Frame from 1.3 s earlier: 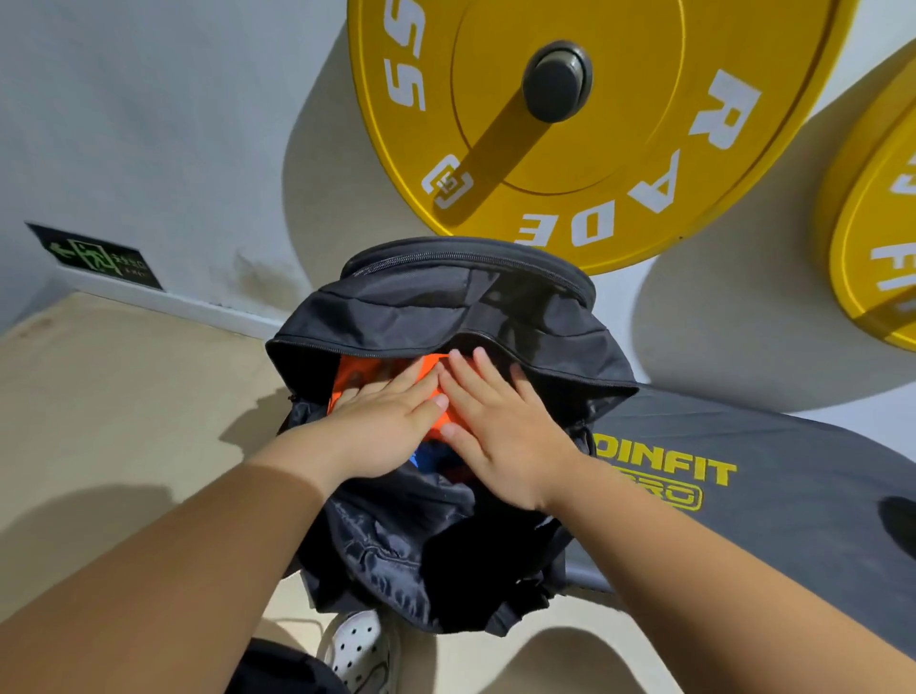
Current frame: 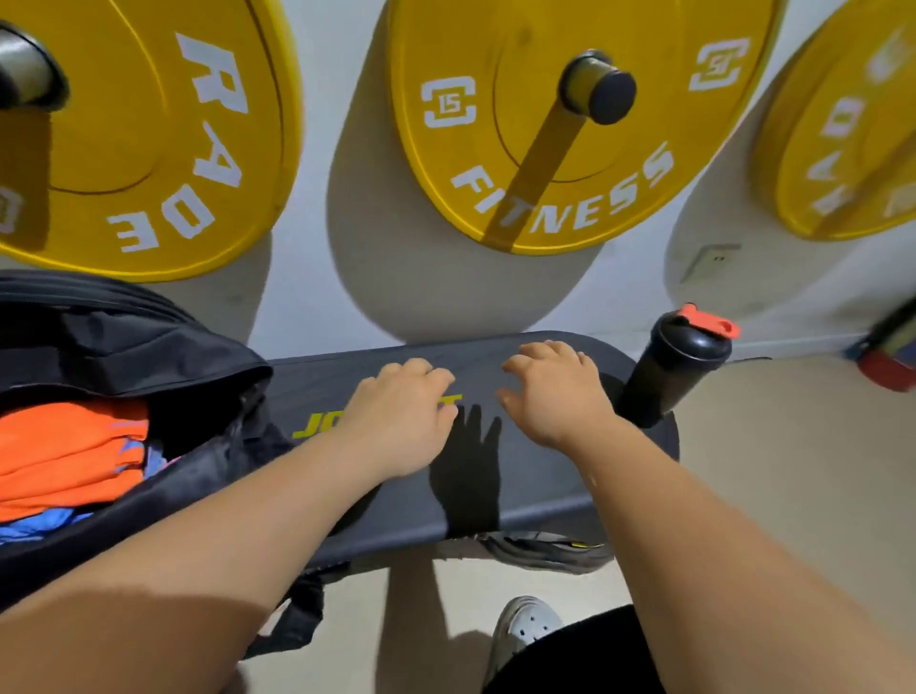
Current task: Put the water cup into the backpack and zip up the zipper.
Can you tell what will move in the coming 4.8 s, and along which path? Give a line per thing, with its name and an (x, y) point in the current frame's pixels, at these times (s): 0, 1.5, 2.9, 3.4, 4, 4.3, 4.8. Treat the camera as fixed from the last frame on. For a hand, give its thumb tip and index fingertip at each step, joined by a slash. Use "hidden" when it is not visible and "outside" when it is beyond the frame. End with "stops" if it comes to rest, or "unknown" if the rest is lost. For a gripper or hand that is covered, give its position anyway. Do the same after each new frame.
black backpack: (122, 444) (122, 444) (122, 444) (122, 444) (122, 444) (122, 444) (43, 494)
black shaker bottle with orange cap: (676, 365) (493, 347) (234, 350) (163, 332) (120, 297) (89, 307) (71, 296)
left hand: (454, 402)/(450, 377) (479, 335)/(494, 292) (206, 366)/(187, 311) (197, 374)/(167, 271) (178, 308)/(122, 226) (124, 303)/(58, 219) (59, 269)/outside
right hand: (497, 389)/(505, 363) (490, 358)/(509, 323) (233, 380)/(275, 301) (187, 354)/(209, 277) (281, 371)/(276, 378) (269, 422)/(236, 411) (280, 385)/(275, 383)

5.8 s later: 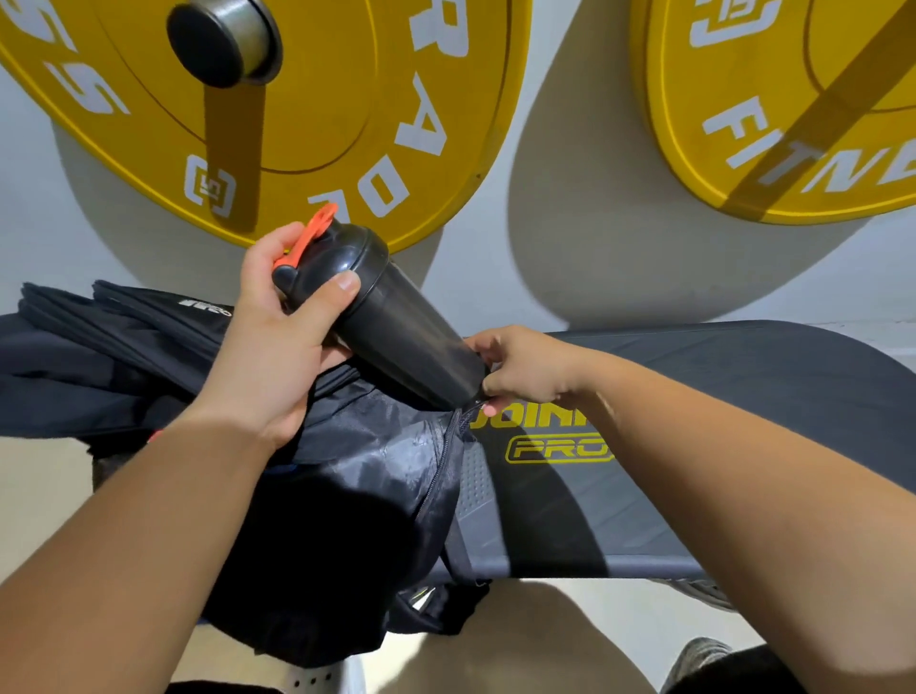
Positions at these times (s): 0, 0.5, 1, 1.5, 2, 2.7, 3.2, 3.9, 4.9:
black shaker bottle with orange cap: (384, 318) (375, 336) (371, 342) (398, 339) (415, 328) (394, 331) (397, 339) (390, 348) (419, 356)
left hand: (348, 274)/(305, 220) (322, 316)/(271, 285) (347, 325)/(299, 279) (408, 353)/(366, 250) (427, 342)/(376, 258) (392, 313)/(335, 280) (395, 324)/(341, 240) (397, 337)/(334, 269) (444, 350)/(387, 306)
right hand: (495, 391)/(453, 372) (500, 387)/(477, 337) (502, 381)/(495, 366) (486, 374)/(480, 351) (484, 360)/(487, 343) (496, 362)/(483, 352) (496, 372)/(481, 357) (488, 370)/(472, 356) (471, 367)/(458, 354)

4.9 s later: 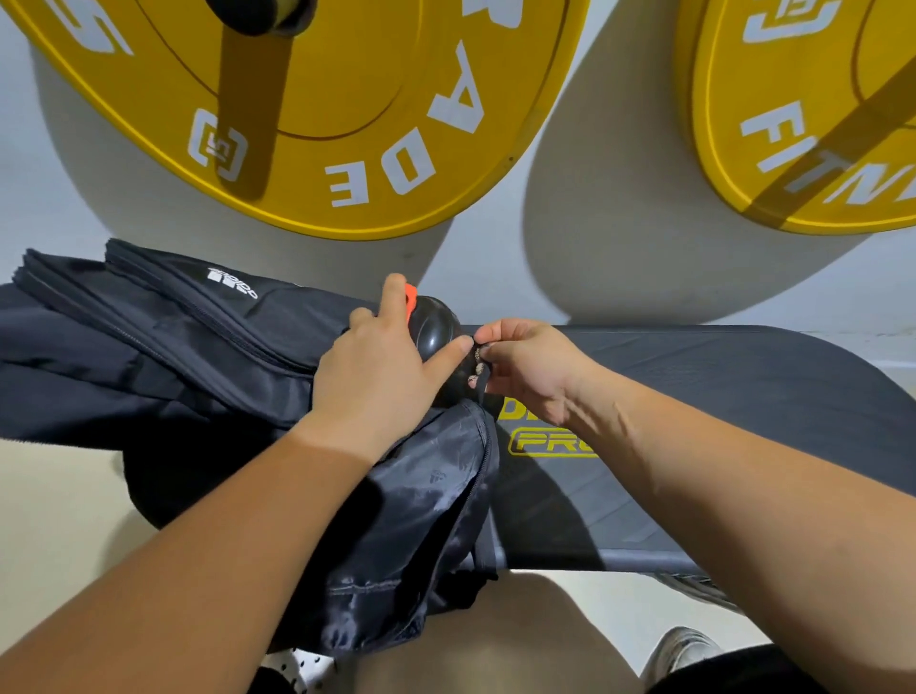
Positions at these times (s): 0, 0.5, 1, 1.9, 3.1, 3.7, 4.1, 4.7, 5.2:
black backpack: (301, 436) (303, 423) (285, 443) (251, 511) (445, 504) (445, 467) (463, 455) (448, 487) (463, 474)
black shaker bottle with orange cap: (434, 343) (462, 355) (463, 338) (683, 336) stops
left hand: (468, 339)/(407, 290) (479, 393)/(475, 300) (489, 355)/(467, 272) (96, 405)/(58, 295) (347, 315)/(350, 305) (284, 424)/(298, 411) (311, 444)/(316, 447) (292, 428)/(285, 469) (329, 455)/(333, 429)
right hand: (485, 358)/(475, 344) (503, 359)/(496, 343) (501, 382)/(490, 357) (243, 501)/(242, 403) (382, 359)/(378, 283) (297, 434)/(285, 374) (373, 444)/(367, 386) (279, 475)/(296, 417) (332, 428)/(335, 423)

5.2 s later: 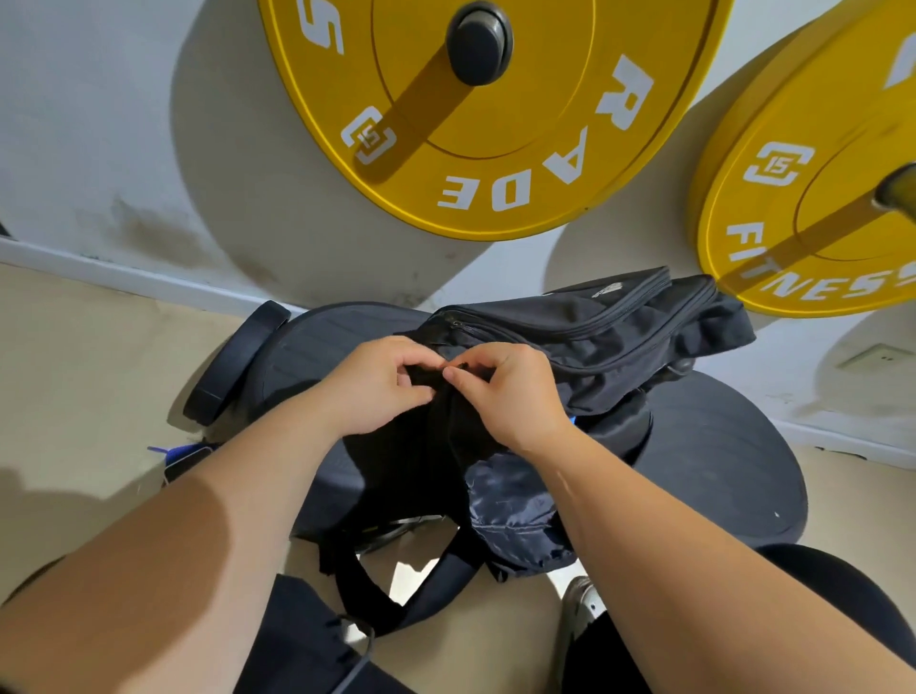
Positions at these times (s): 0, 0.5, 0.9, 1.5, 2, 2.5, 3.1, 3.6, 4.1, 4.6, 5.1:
black backpack: (544, 415) (543, 421) (539, 416) (565, 425) (572, 417) (638, 395) (605, 394) (597, 429) (559, 420) (578, 429) (557, 427)
left hand: (430, 392)/(452, 370) (500, 355)/(498, 353) (534, 325)/(527, 322) (564, 367)/(567, 356) (504, 341)/(504, 347) (658, 352)/(645, 316) (497, 343)/(495, 334) (657, 369)/(636, 343) (531, 366)/(523, 364) (689, 413)/(679, 394) (615, 377)/(607, 370)
right hand: (450, 369)/(449, 368) (518, 350)/(518, 344) (611, 339)/(617, 308) (584, 350)/(591, 327) (607, 343)/(620, 321) (694, 293)/(718, 267) (698, 340)/(721, 318) (670, 340)/(694, 318) (681, 395)/(701, 376) (696, 412)/(716, 395) (665, 400)/(693, 395)

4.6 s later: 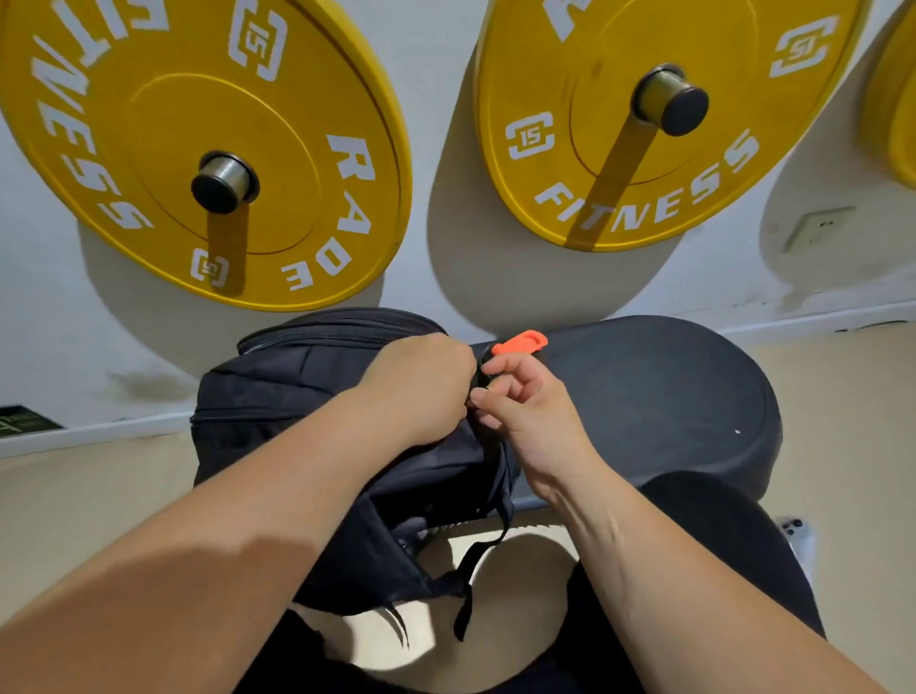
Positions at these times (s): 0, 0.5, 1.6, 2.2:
left hand: (469, 398)/(459, 384) (391, 394)/(366, 394) (463, 382)/(463, 391) (442, 356)/(432, 366)
right hand: (476, 394)/(486, 374) (485, 385)/(497, 374) (501, 400)/(530, 406) (492, 383)/(516, 380)

